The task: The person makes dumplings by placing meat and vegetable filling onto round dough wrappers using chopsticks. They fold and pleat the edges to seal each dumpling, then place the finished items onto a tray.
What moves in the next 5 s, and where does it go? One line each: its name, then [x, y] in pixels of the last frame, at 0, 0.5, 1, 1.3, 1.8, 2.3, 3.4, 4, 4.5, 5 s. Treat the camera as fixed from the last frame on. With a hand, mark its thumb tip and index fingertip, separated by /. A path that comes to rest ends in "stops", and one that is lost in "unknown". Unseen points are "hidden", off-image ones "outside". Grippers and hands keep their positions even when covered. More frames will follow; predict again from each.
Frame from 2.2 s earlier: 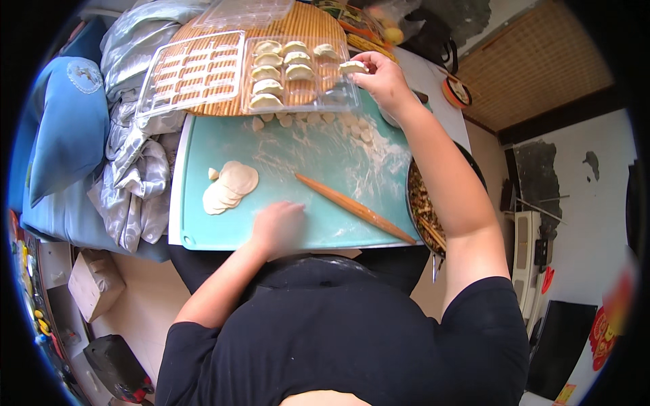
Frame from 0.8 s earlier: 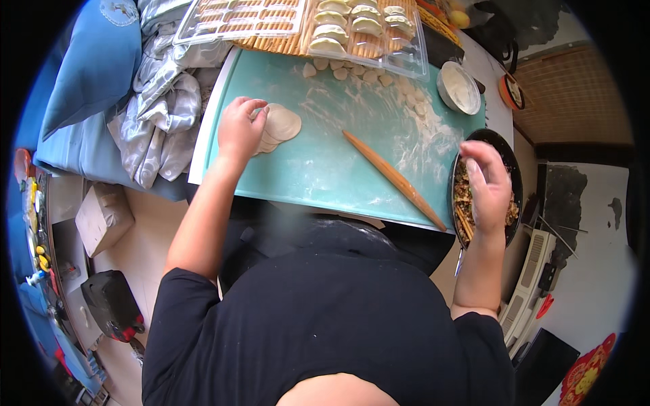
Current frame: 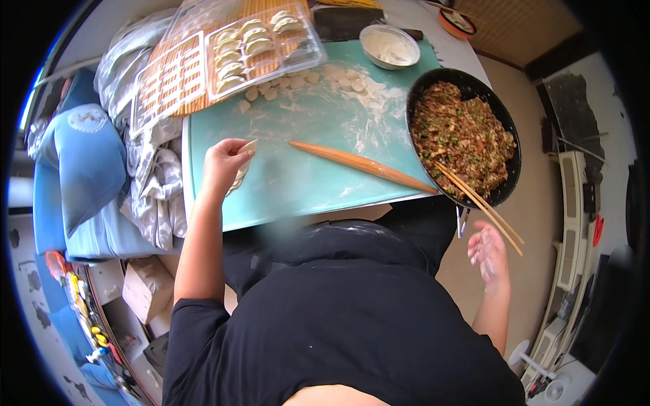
round dough wrapper: [245, 148] [328, 157] [345, 154] [353, 161] [360, 165] [389, 152] [362, 140] [325, 168] [331, 165] [369, 147]
pair of wooden chopsticks: [479, 206] [496, 187] [515, 192] [501, 190] [492, 184] [493, 177] [510, 204] [445, 193] [452, 190] [443, 222]
left hand: [250, 150]/[246, 143] [297, 145]/[321, 137] [335, 154]/[339, 134] [345, 156]/[349, 139] [355, 162]/[359, 146] [385, 140]/[392, 138] [334, 122]/[370, 125] [301, 153]/[333, 151] [308, 149]/[340, 148] [373, 142]/[380, 134]
right hand: [484, 230]/[476, 226] [511, 184]/[509, 175] [530, 190]/[519, 184] [506, 181]/[496, 175] [498, 175]/[486, 170] [516, 176]/[504, 173] [527, 210]/[518, 196] [435, 180]/[434, 176] [448, 178]/[444, 174] [441, 243]/[446, 225]

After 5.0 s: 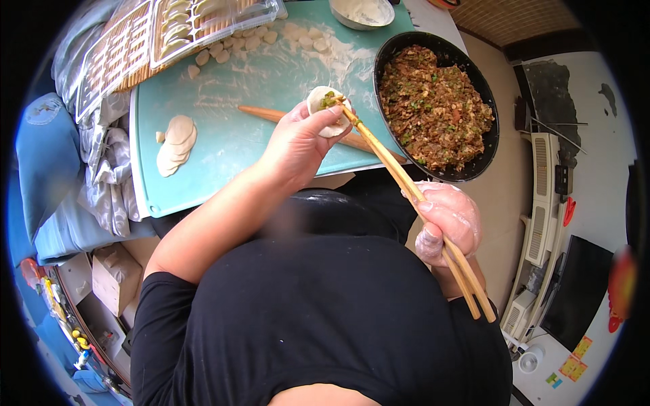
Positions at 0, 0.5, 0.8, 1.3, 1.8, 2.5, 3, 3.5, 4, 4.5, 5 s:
round dough wrapper: [328, 111] [331, 114] [335, 120] [352, 132] [354, 125] [346, 122] stops
pair of wooden chopsticks: [418, 201] [451, 207] [494, 180] [473, 165] [466, 158] [456, 194] [454, 163] [440, 152] [447, 145] [448, 138] [443, 144]
left hand: [334, 105]/[342, 96] [333, 112]/[345, 99] [322, 119]/[346, 103] [344, 122]/[362, 118] [355, 122]/[361, 112] [339, 122]/[354, 105] [334, 122]/[354, 105] [337, 125]/[359, 108] [320, 107]/[360, 103] [317, 100]/[365, 108] [312, 99]/[360, 104]
right hand: [415, 226]/[422, 205] [480, 246]/[467, 216] [519, 183]/[508, 166] [480, 156]/[468, 151] [485, 152]/[470, 147] [470, 207]/[463, 196] [512, 176]/[494, 168] [500, 153]/[480, 149] [502, 148]/[484, 143] [510, 149]/[493, 142] [498, 151]/[483, 143]

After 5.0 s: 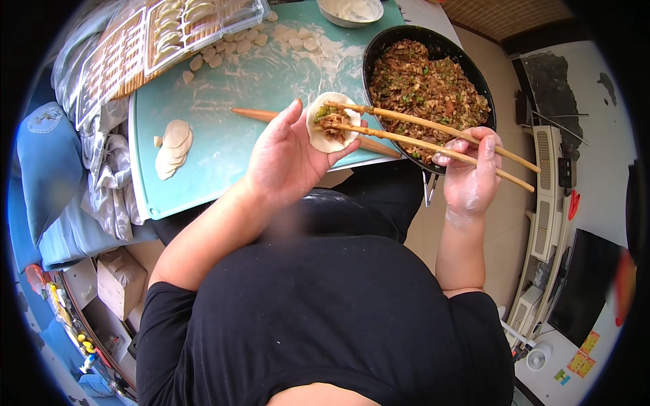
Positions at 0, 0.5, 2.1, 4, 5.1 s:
round dough wrapper: [333, 122] [331, 122] [318, 128] hidden hidden
pair of wooden chopsticks: [435, 135] [441, 143] [462, 159] [466, 163] [466, 157]
left hand: [297, 96]/[347, 99] [293, 94]/[347, 98] [285, 103]/[332, 109] unknown
right hand: [492, 139]/[476, 131] [469, 165]/[479, 153] [474, 170]/[473, 169] [510, 178]/[508, 175] [514, 193]/[513, 187]

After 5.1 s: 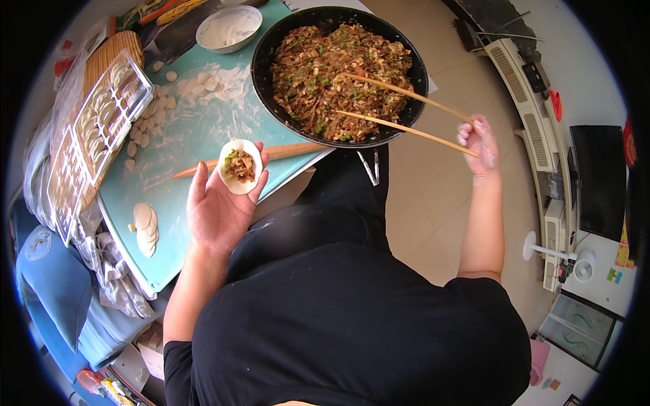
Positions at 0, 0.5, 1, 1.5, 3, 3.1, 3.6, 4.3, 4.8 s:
round dough wrapper: hidden hidden [240, 166] [236, 169] [280, 164] [283, 163] [290, 158] [290, 158] [268, 166]
pair of wooden chopsticks: [408, 112] [403, 113] [392, 121] [405, 119] [408, 114] [407, 116] [406, 119] [387, 151] [416, 118]
right hand: [476, 124]/[472, 119] [457, 114]/[451, 111] [433, 142]/[432, 118] [451, 112]/[443, 112] [392, 102]/[385, 108] [392, 103]/[384, 109] [408, 103]/[396, 112] [394, 143]/[391, 143] [438, 102]/[424, 102]

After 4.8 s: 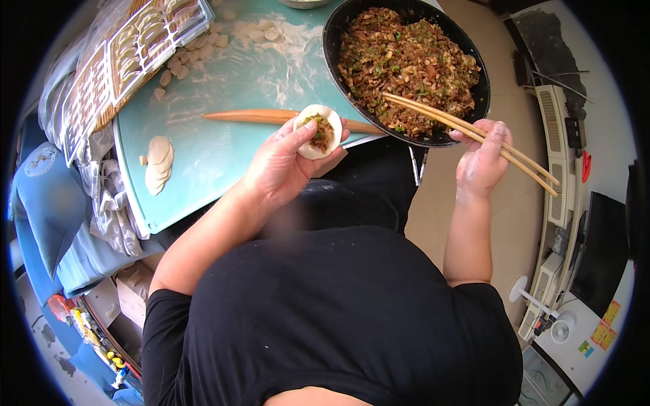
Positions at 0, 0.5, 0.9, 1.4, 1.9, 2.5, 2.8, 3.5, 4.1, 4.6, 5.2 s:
round dough wrapper: [318, 132] [290, 126] [267, 128] [262, 144] [259, 143] [255, 148] [250, 156] [245, 164] [243, 182] [241, 186] [251, 172]
pair of wooden chopsticks: [473, 134] [452, 151] [444, 142] [438, 146] stops
left hand: [314, 119]/[330, 113] [261, 103]/[303, 102] [229, 109]/[282, 102] [219, 121]/[286, 114] [215, 126]/[276, 115] [223, 127]/[270, 123] [230, 127]/[270, 129] [237, 145]/[272, 135] [270, 189]/[266, 143] [273, 193]/[251, 124] [275, 179]/[263, 142]
right hand: [499, 126]/[485, 122] [477, 154]/[465, 153] [457, 142]/[445, 168] [299, 171]/[287, 159] [294, 176]/[276, 164] [286, 178]/[266, 173] [280, 184]/[263, 182] [269, 180]/[261, 177] [262, 175]/[259, 163] [264, 177]/[250, 170] [263, 167]/[252, 160]

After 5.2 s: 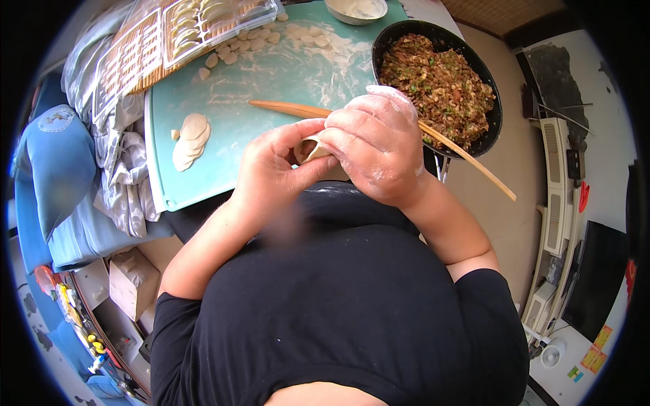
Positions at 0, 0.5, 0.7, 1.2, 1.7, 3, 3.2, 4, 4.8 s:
round dough wrapper: [315, 148] [315, 134] [314, 132] [315, 131] [314, 131] [308, 132] [305, 134] [309, 143] [313, 147]
left hand: [331, 160]/[323, 127] [324, 155]/[320, 110] [317, 156]/[311, 110] [317, 154]/[312, 107] [319, 154]/[315, 110] [318, 150]/[309, 109] [319, 150]/[310, 109] [321, 156]/[316, 122] [332, 162]/[329, 130]
right hand: [333, 143]/[328, 133] [348, 138]/[342, 126] [375, 116]/[373, 115] [338, 144]/[345, 132] [348, 130]/[344, 118] [327, 144]/[320, 111] [327, 140]/[318, 116] [323, 148]/[311, 122] [334, 142]/[329, 123]

